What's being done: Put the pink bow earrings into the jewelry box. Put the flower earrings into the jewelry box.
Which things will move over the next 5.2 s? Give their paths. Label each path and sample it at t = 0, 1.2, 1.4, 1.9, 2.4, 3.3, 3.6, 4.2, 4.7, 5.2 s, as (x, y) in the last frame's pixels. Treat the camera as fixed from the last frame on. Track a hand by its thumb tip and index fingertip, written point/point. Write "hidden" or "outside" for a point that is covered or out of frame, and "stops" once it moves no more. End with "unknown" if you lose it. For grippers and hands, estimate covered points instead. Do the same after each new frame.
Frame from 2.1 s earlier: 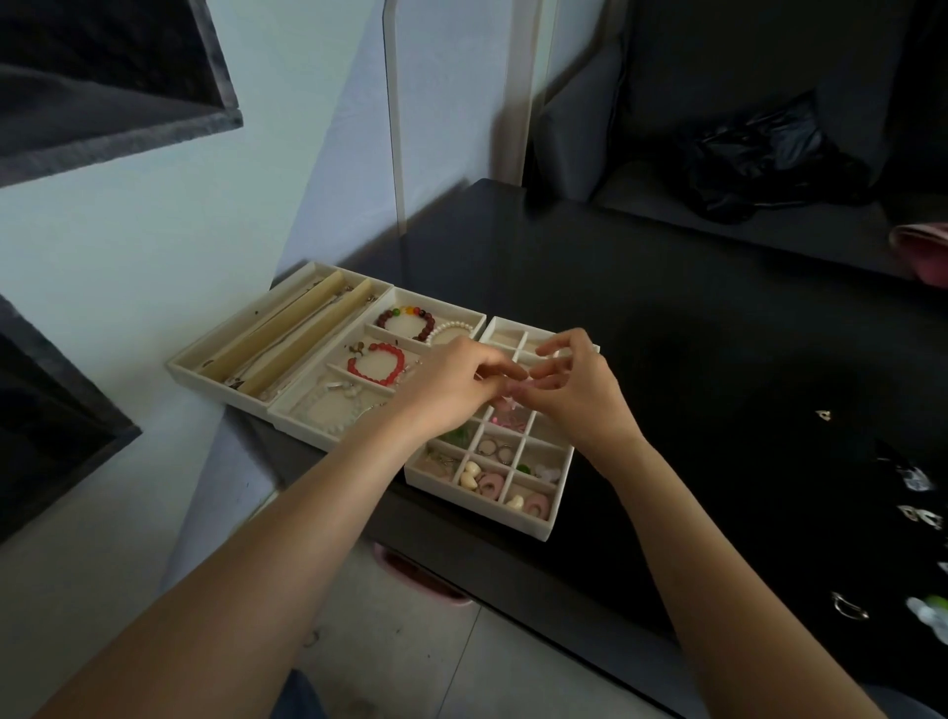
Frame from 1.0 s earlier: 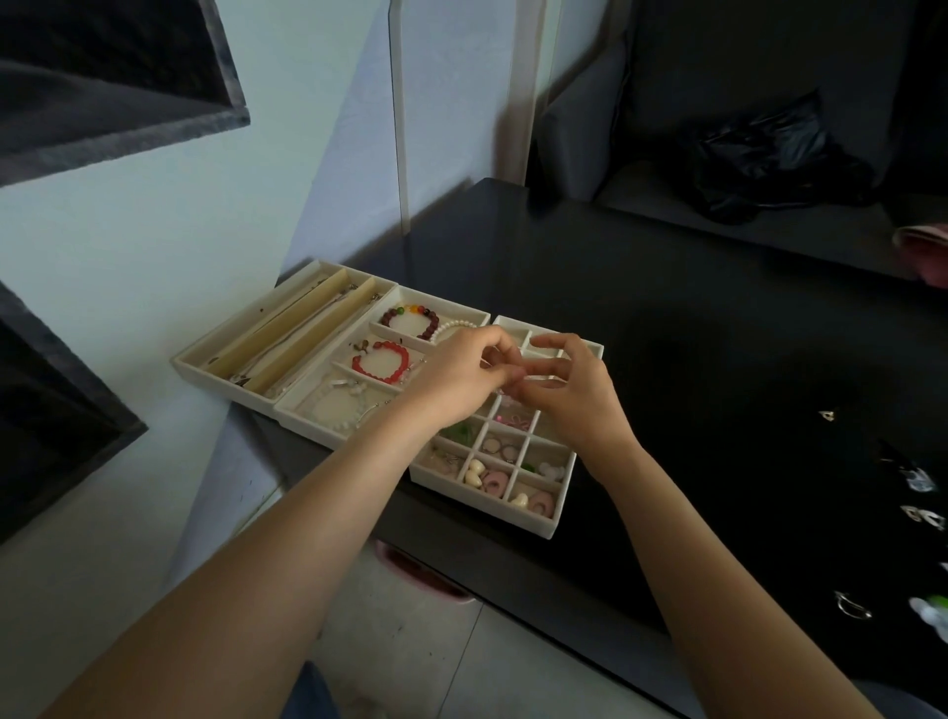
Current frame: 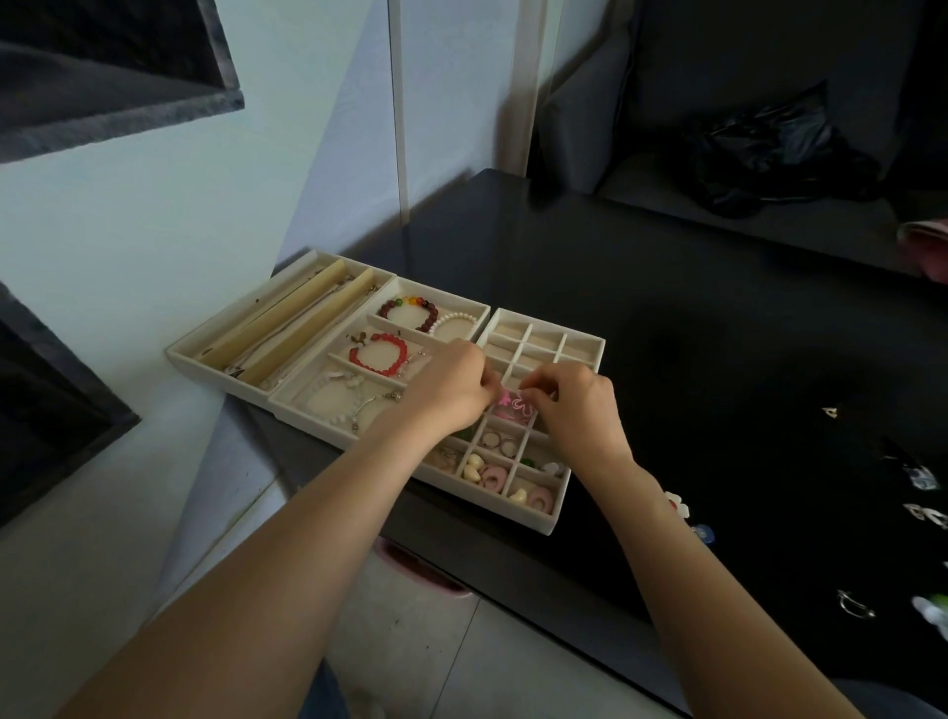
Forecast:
white, red and blue flower earrings: (680, 510) (680, 510) (680, 510) (680, 510) (680, 510) (680, 510) (685, 511) (708, 474) (598, 413) (549, 406)
left hand: (500, 384)/(493, 392) (482, 390)/(514, 379) (464, 397)/(497, 384) (463, 399)/(500, 383) (469, 403)/(508, 383) (606, 452)/(658, 442) (654, 492)/(687, 485) (696, 452)/(705, 456) (588, 394)/(586, 386) (545, 399)/(541, 385)
right hand: (527, 387)/(519, 383) (534, 426)/(510, 395) (537, 427)/(518, 397) (520, 430)/(511, 401) (522, 435)/(510, 395) (682, 490)/(681, 427) (688, 531)/(690, 482) (721, 460)/(710, 454) (628, 406)/(621, 400) (567, 400)/(570, 399)

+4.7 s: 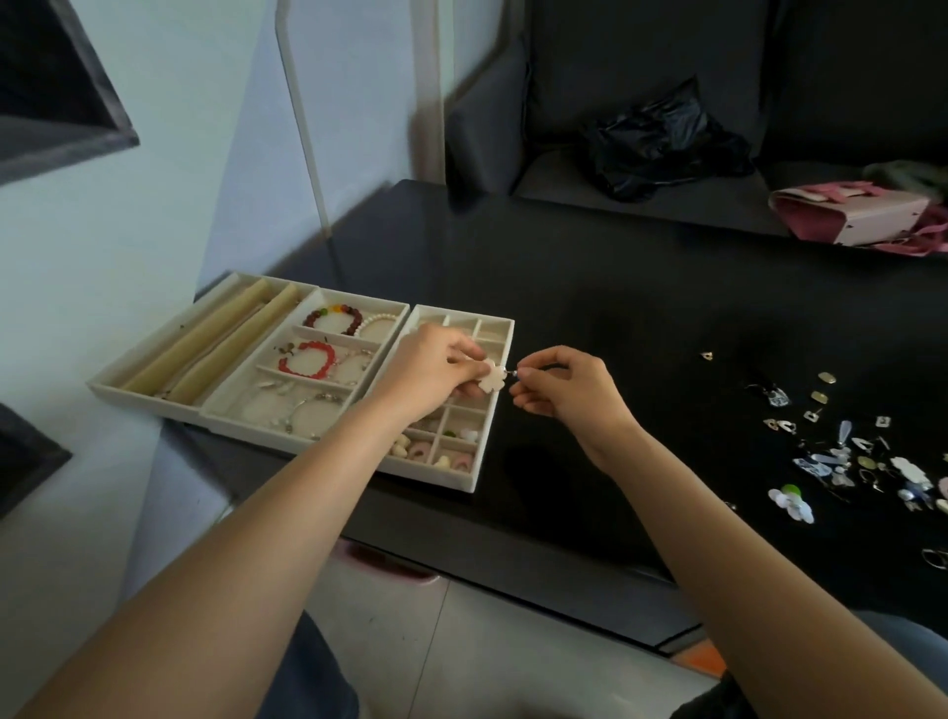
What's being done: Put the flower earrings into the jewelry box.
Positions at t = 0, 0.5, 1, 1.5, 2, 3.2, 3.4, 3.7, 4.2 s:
white, red and blue flower earrings: (495, 378) (458, 380) (465, 396) stops
left hand: (489, 364)/(487, 359) (454, 375)/(451, 364) (460, 378)/(466, 373) (462, 380)/(472, 376) (437, 382)/(450, 381) (432, 388)/(465, 380) stops
right hand: (523, 370)/(517, 366) (476, 374)/(480, 373) (477, 397)/(476, 392) (482, 395)/(476, 395) (479, 395)/(475, 398) (504, 389)/(479, 393) (511, 389)/(482, 387) (505, 392)/(467, 390) (504, 398)/(476, 380)

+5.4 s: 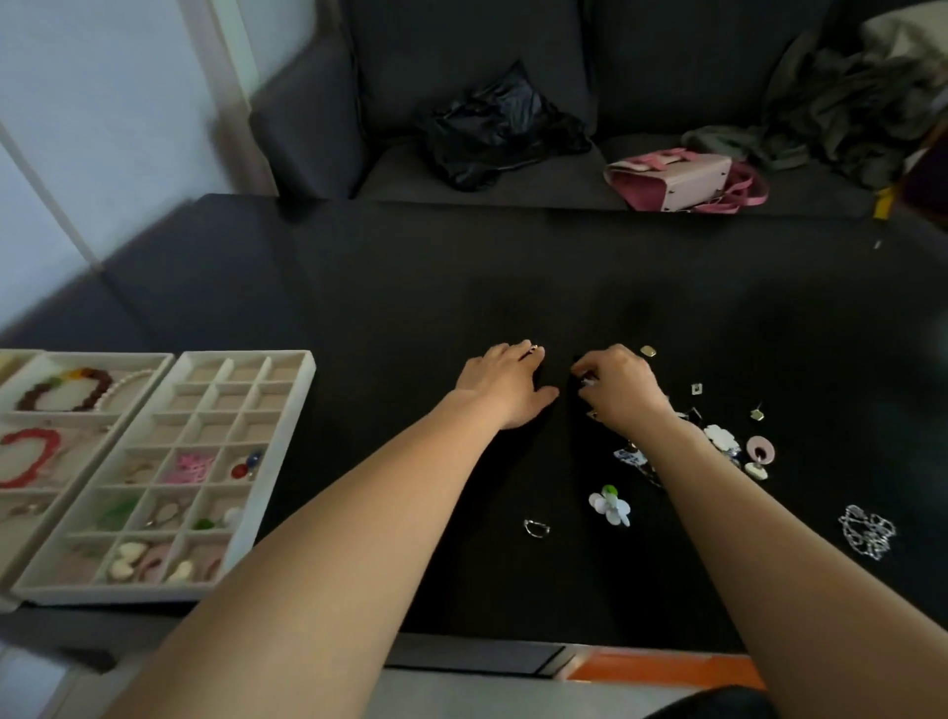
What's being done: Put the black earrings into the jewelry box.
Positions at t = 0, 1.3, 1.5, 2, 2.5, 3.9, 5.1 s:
small gold triangle earring: (533, 350) hidden hidden hidden (34, 414) (251, 429) (235, 432)
black dangling earrings: (588, 379) (363, 362) (312, 401) (142, 419) hidden hidden hidden
left hand: (553, 388)/(540, 343) (313, 338)/(321, 317) (238, 353)/(237, 337) (108, 387)/(80, 363) (81, 411)/(54, 367) (138, 471)/(189, 410) (146, 471)/(194, 414)
right hand: (586, 384)/(574, 361) (356, 340)/(345, 341) (312, 357)/(282, 365) (145, 376)/(119, 378) (71, 413)/(91, 403) (265, 414)/(270, 414) (255, 408)/(270, 409)

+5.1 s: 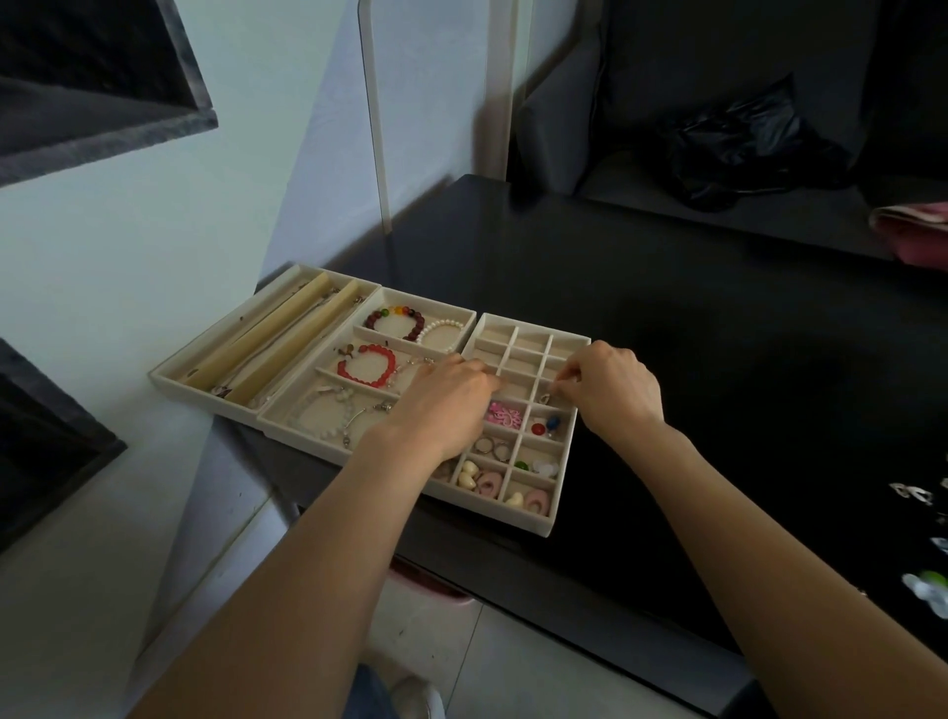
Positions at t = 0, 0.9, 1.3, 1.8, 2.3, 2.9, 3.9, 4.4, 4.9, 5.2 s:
black dangling earrings: hidden hidden hidden hidden (584, 390) (528, 373) (506, 388) stops
left hand: (481, 408)/(517, 371) (479, 406)/(515, 375) (478, 404)/(516, 374) (478, 406)/(514, 374) (443, 393)/(486, 354) (466, 348)/(473, 336) (441, 389)/(457, 370) stops
right hand: (557, 379)/(564, 383) (548, 385)/(553, 382) (549, 375)/(554, 374) (544, 379)/(551, 375) (540, 338)/(530, 359) (520, 347)/(497, 355) (535, 350)/(517, 347) (525, 404)/(500, 369) (519, 403)/(499, 366) (521, 399)/(507, 373)

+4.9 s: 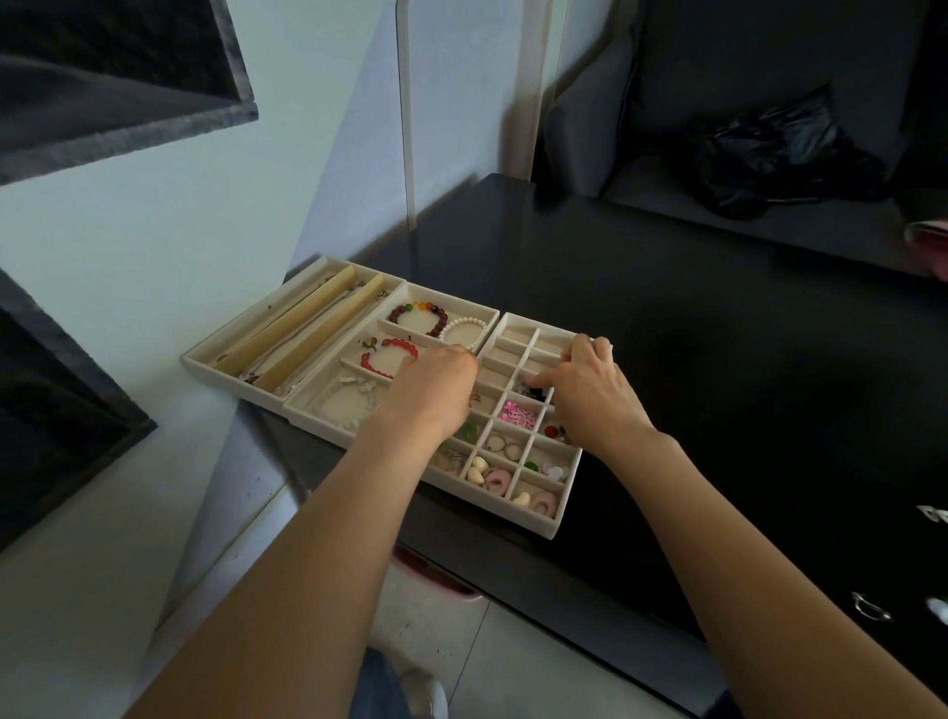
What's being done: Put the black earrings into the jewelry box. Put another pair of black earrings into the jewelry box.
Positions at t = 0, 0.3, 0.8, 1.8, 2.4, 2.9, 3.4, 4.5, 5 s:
black and gold earrings: hidden hidden hidden outside outside outside outside (919, 423) (578, 378)
left hand: (463, 385)/(478, 368) (463, 387)/(478, 370) (464, 387)/(479, 368) (752, 399)/(766, 374) outside outside outside (929, 408)/(934, 420) (583, 373)/(609, 375)
right hand: (540, 404)/(521, 366) (542, 400)/(529, 373) (536, 401)/(519, 371) (861, 453)/(859, 402) outside outside outside outside (578, 378)/(594, 378)

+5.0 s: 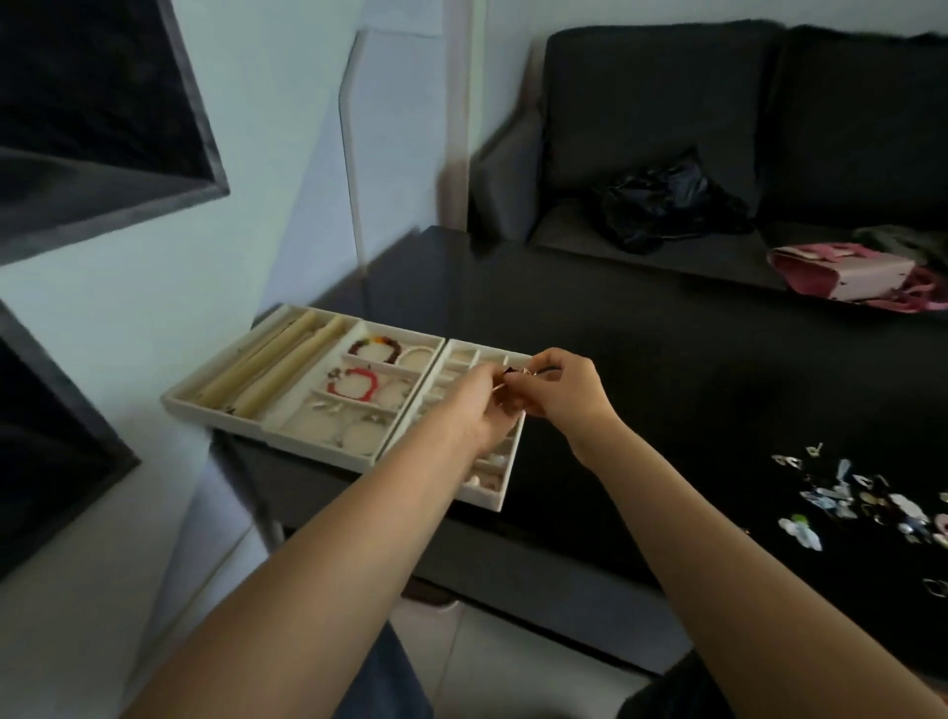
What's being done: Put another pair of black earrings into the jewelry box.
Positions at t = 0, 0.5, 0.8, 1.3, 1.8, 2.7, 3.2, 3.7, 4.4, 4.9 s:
black and gold earrings: (505, 377) (448, 367) (416, 362) (365, 354) hidden hidden hidden hidden (377, 373) (414, 369)
left hand: (510, 374)/(528, 372) (424, 342)/(435, 354) (416, 356)/(415, 351) (393, 341)/(397, 339) (399, 379)/(409, 364) (396, 395)/(417, 379) (400, 392)/(417, 378) (400, 388)/(418, 378) (390, 332)/(411, 345) (393, 321)/(442, 339)
right hand: (505, 376)/(517, 376) (433, 351)/(436, 360) (409, 353)/(410, 361) (401, 375)/(397, 370) (433, 368)/(432, 367) (442, 384)/(433, 387) (440, 383)/(432, 381) (444, 384)/(432, 382) (437, 360)/(431, 363) (418, 364)/(407, 356)

